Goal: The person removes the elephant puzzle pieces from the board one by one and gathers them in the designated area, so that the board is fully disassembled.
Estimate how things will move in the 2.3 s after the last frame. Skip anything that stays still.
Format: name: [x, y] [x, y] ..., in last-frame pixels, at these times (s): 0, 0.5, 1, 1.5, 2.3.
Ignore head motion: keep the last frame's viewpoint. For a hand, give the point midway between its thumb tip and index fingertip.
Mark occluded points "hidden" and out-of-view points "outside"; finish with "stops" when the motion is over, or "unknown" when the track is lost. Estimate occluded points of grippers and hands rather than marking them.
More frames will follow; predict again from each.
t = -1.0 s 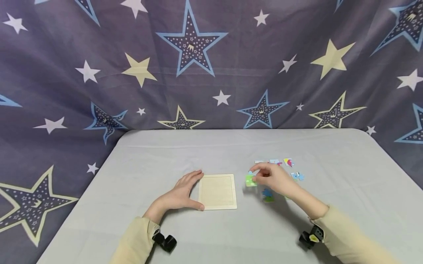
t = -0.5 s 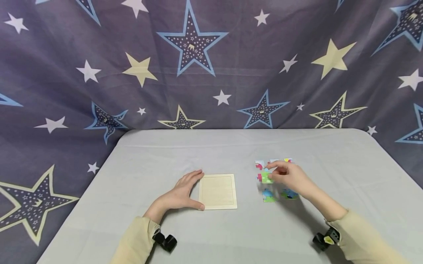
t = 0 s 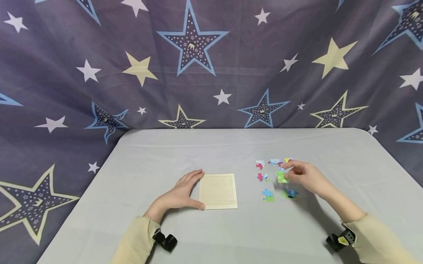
green jigsaw puzzle piece: [282, 177] [296, 179] [304, 187] [306, 190] [306, 190]
right hand: [278, 172] [291, 174] [297, 182] [300, 186] [301, 187]

